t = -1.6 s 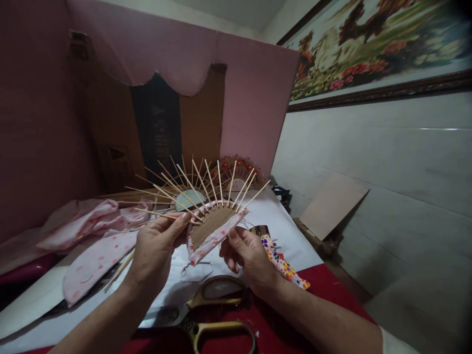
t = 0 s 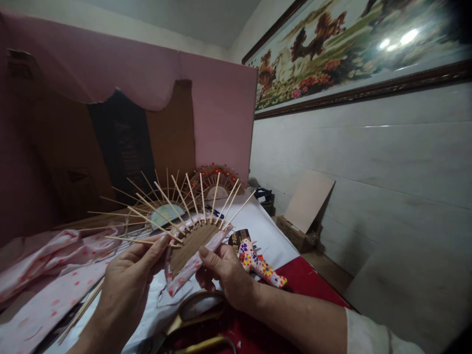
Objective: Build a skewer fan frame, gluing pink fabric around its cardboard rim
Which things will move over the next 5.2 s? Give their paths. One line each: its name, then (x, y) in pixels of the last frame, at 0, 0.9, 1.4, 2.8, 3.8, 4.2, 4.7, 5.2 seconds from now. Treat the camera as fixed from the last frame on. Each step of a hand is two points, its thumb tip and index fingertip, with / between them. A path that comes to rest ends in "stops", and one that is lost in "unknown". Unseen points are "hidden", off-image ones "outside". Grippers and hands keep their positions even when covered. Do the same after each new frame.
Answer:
right hand: (200, 248)/(195, 269) (210, 239)/(203, 258) (197, 253)/(197, 275) (199, 251)/(197, 272) (197, 254)/(197, 277) stops

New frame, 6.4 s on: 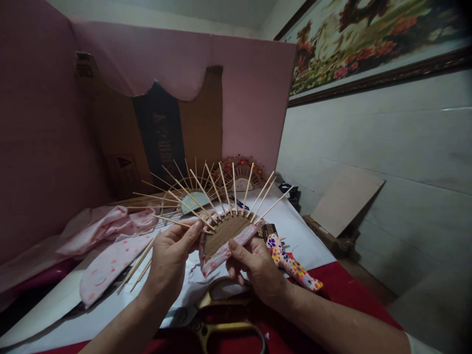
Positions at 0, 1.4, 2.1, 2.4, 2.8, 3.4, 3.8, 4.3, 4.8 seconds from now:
right hand: (228, 239)/(227, 260) (228, 240)/(227, 260) (228, 241)/(227, 260) (229, 241)/(227, 259) (228, 240)/(227, 258) (228, 240)/(228, 259) (227, 241)/(226, 262) (224, 247)/(223, 261) (224, 249)/(222, 266)

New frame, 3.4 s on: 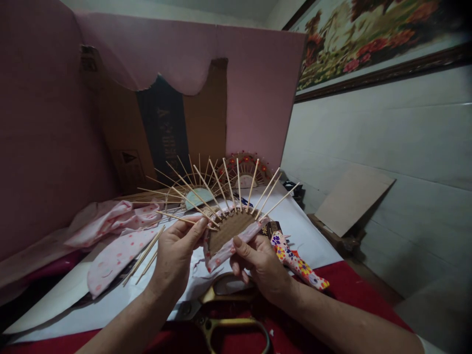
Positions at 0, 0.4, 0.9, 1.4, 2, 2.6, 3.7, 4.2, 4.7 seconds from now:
cardboard skewer fan frame with pink fabric rim: (230, 232) (229, 233) (231, 234) (232, 236) (232, 236) (232, 234) (248, 220) stops
right hand: (233, 236)/(232, 256) (231, 238)/(230, 258) (229, 244)/(227, 257) (229, 245)/(226, 262) (229, 243)/(225, 257) (230, 241)/(222, 251) (242, 227)/(240, 234) stops

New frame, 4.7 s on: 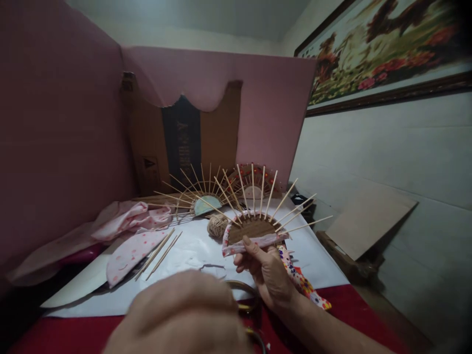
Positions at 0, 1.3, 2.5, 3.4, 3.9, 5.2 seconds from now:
cardboard skewer fan frame with pink fabric rim: (251, 232) (246, 232) (236, 234) (228, 245) (226, 249) (224, 249)
left hand: (195, 324)/(204, 311) (232, 248)/(231, 249) (213, 225)/(224, 230) (206, 224)/(203, 231) (204, 225)/(197, 236) (203, 226)/(195, 238)
right hand: (244, 237)/(244, 242) (239, 238)/(238, 246) (243, 235)/(240, 246) (235, 242)/(232, 258) (231, 246)/(229, 260) (228, 251)/(223, 264)

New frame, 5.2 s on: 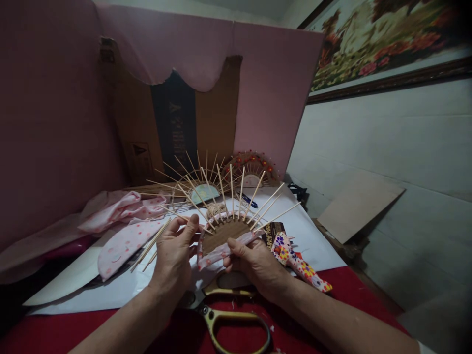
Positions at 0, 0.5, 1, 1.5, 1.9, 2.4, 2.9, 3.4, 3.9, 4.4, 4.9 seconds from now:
cardboard skewer fan frame with pink fabric rim: (225, 238) (225, 238) (228, 240) (231, 240) (238, 238) (246, 234) stops
left hand: (202, 215)/(194, 227) (203, 215)/(194, 226) (206, 217)/(196, 228) (207, 215)/(199, 229) (214, 217)/(206, 230) (222, 223)/(222, 228) (226, 227)/(226, 234) (228, 230)/(226, 231) (224, 228)/(225, 225) (225, 227)/(226, 228) (228, 227)/(229, 233)
right hand: (230, 240)/(225, 253) (229, 239)/(225, 252) (220, 241)/(223, 252) (220, 236)/(223, 227) (225, 236)/(231, 231) (233, 232)/(238, 225) (234, 234)/(239, 228) (236, 233)/(241, 230) (237, 231)/(240, 229) (237, 233)/(242, 230) (234, 234)/(238, 231)

